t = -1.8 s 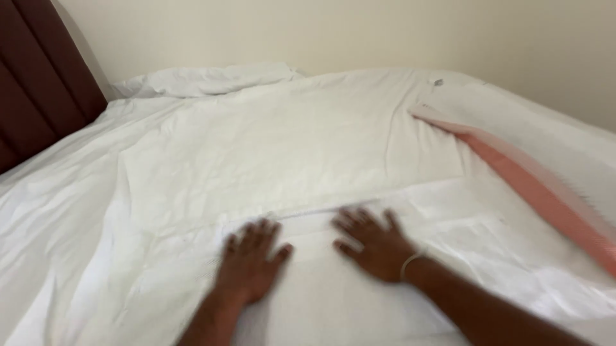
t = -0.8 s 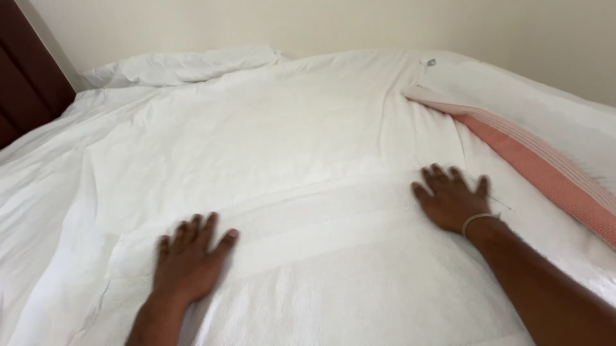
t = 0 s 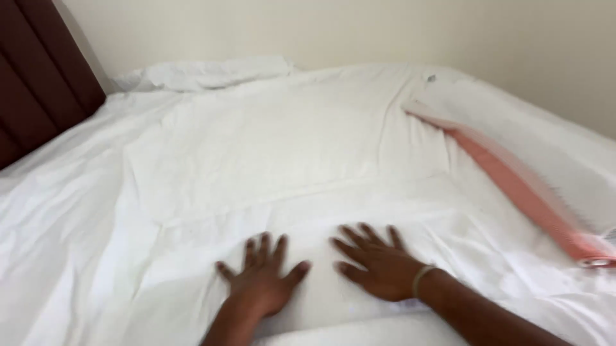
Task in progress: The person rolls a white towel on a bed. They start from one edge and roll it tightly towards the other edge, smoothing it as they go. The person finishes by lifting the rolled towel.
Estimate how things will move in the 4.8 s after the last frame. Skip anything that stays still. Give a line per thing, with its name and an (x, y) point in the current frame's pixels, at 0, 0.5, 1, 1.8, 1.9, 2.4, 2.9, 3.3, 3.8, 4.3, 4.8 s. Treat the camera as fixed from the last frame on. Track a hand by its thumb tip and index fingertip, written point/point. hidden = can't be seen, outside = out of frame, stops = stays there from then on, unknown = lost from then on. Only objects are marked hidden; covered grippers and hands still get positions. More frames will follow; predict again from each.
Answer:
white terry towel: (327, 284) (346, 306) (349, 309) (359, 309) (360, 309) (361, 315) (362, 317) (366, 320) (369, 323) (367, 331) (361, 318)
left hand: (306, 262)/(279, 236) (242, 299)/(223, 276) (148, 331)/(132, 314) (226, 344)/(215, 310) (226, 342)/(220, 310) (237, 329)/(221, 301) (237, 327)/(222, 299) (236, 327)/(221, 301) (235, 331)/(221, 305) outside/(223, 335) outside/(187, 330)
right hand: (341, 260)/(336, 229) (457, 297)/(444, 266) (502, 291)/(490, 265) (501, 294)/(488, 268) (500, 293)/(489, 268) outside/(323, 314) (553, 329)/(542, 304) (596, 317)/(585, 280) outside/(488, 310) outside/(484, 307) outside/(519, 298)

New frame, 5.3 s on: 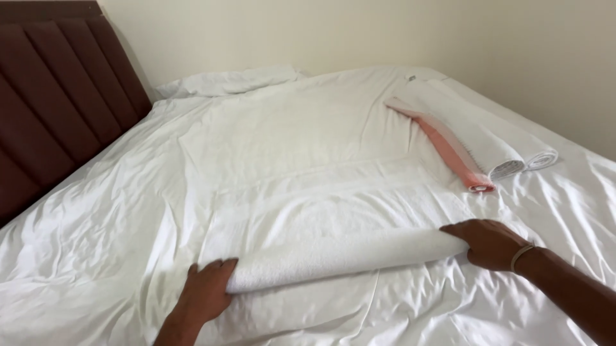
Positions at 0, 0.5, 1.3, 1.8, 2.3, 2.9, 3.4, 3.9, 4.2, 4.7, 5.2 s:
white terry towel: (342, 242) (341, 242) (331, 234) (333, 235) (342, 230) (332, 219) (331, 225) stops
left hand: (227, 294)/(233, 261) (205, 291)/(232, 279) (224, 269)/(230, 256) (217, 258)/(213, 254) (263, 244)/(263, 244) (260, 229)/(255, 250) (252, 220)/(248, 232) (215, 214)/(197, 211) (210, 202)/(196, 198) (263, 207)/(239, 201) (264, 208)/(240, 200)
right hand: (472, 252)/(439, 232) (454, 232)/(442, 226) (442, 226)/(437, 222) (445, 227)/(439, 220) (455, 202)/(445, 210) (373, 198)/(365, 194) (348, 214)/(351, 221) (341, 208)/(341, 204) (338, 207)/(339, 194) (349, 194)/(353, 178) (393, 172)/(393, 168)

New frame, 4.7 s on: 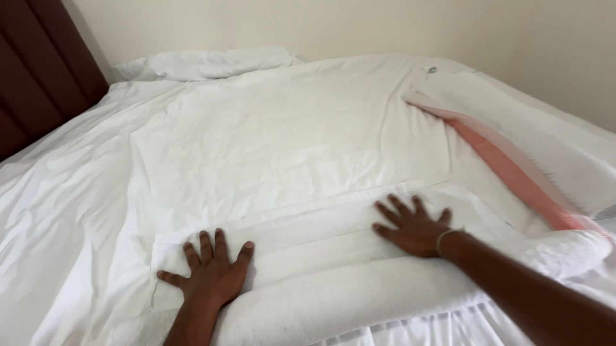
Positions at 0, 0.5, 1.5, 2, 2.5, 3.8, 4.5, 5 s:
left hand: (249, 247)/(216, 235) (250, 248)/(217, 233) (319, 236)/(300, 206) (291, 272)/(276, 303) (244, 300)/(236, 280) (237, 300)/(229, 283) outside/(179, 290) outside/(223, 294)
right hand: (372, 232)/(375, 205) (432, 200)/(427, 190) (407, 259)/(399, 240) (410, 264)/(400, 244) (316, 309)/(316, 276) (493, 277)/(468, 252) (515, 309)/(466, 248) (511, 308)/(467, 249)

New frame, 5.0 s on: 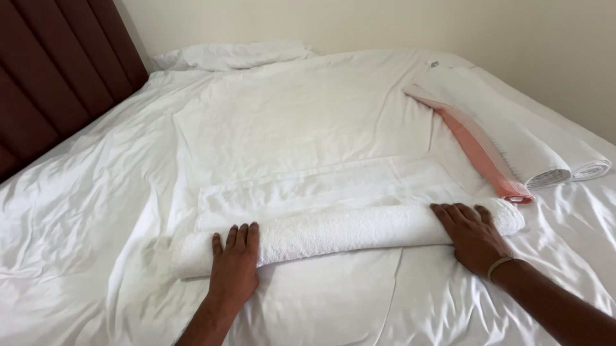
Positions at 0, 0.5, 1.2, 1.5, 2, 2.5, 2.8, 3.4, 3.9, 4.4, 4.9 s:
white terry towel: (346, 226) (349, 251) (344, 237) (342, 234) (344, 227) (340, 223) (340, 227) (340, 223) (343, 222) (340, 218) (338, 223)
left hand: (242, 265)/(250, 227) (231, 301)/(242, 256) (228, 263)/(243, 249) (226, 268)/(244, 255) (230, 247)/(236, 249) (233, 236)/(227, 238) (237, 229)/(232, 240) (228, 212)/(229, 225) (227, 205)/(232, 210) (304, 214)/(290, 222) (233, 243)/(216, 222)
right hand: (459, 244)/(431, 202) (489, 258)/(445, 233) (459, 229)/(439, 222) (453, 225)/(437, 218) (444, 216)/(429, 210) (436, 205)/(428, 210) (434, 204)/(429, 211) (438, 188)/(434, 183) (437, 185)/(433, 183) (309, 228)/(310, 206) (438, 206)/(437, 198)

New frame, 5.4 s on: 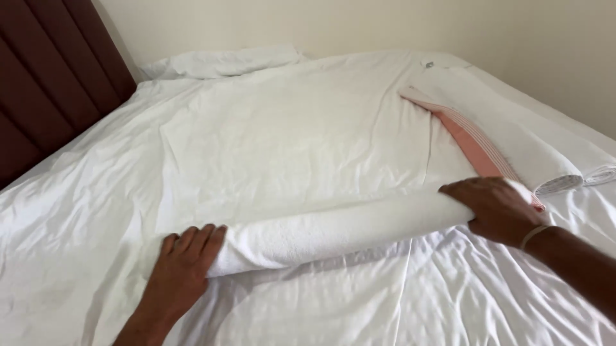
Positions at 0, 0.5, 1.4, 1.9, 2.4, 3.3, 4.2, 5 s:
white terry towel: (342, 229) (344, 249) (344, 243) (345, 241) (344, 240) (342, 241) (337, 243) (335, 250)
left hand: (194, 267)/(221, 227) (222, 296)/(210, 248) (271, 233)/(267, 224) (273, 231)/(269, 224) (271, 229)/(267, 223) (195, 233)/(202, 221) (241, 211)/(240, 207) (251, 281)/(232, 244)
right hand: (462, 221)/(437, 192) (491, 257)/(449, 218) (446, 199)/(449, 183) (426, 219)/(419, 212) (419, 214)/(413, 201) (454, 180)/(459, 177) (409, 187)/(404, 182) (432, 260)/(422, 221)

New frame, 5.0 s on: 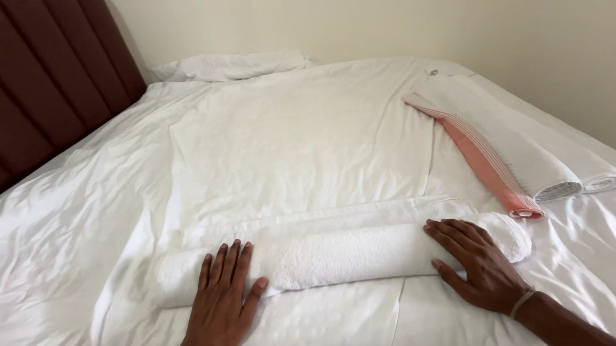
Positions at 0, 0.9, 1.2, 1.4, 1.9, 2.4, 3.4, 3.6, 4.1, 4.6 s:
white terry towel: (342, 252) (340, 248) (341, 258) (340, 270) (347, 257) (340, 255) (298, 287) (303, 287) (206, 130) (185, 146)
left hand: (262, 280)/(244, 244) (212, 295)/(210, 255) (207, 302)/(208, 270) (192, 311)/(197, 290) (178, 269)/(174, 292) (167, 273)/(175, 278) (251, 240)/(226, 270) (257, 243)/(239, 252) (162, 137)/(191, 159) (215, 232)/(203, 219)
right hand: (436, 263)/(426, 225) (464, 262)/(443, 226) (473, 266)/(450, 235) (507, 271)/(476, 258) (491, 244)/(477, 231) (465, 231)/(457, 223) (546, 295)/(520, 266) (578, 296)/(531, 252) (207, 146)/(210, 146) (328, 244)/(314, 236)

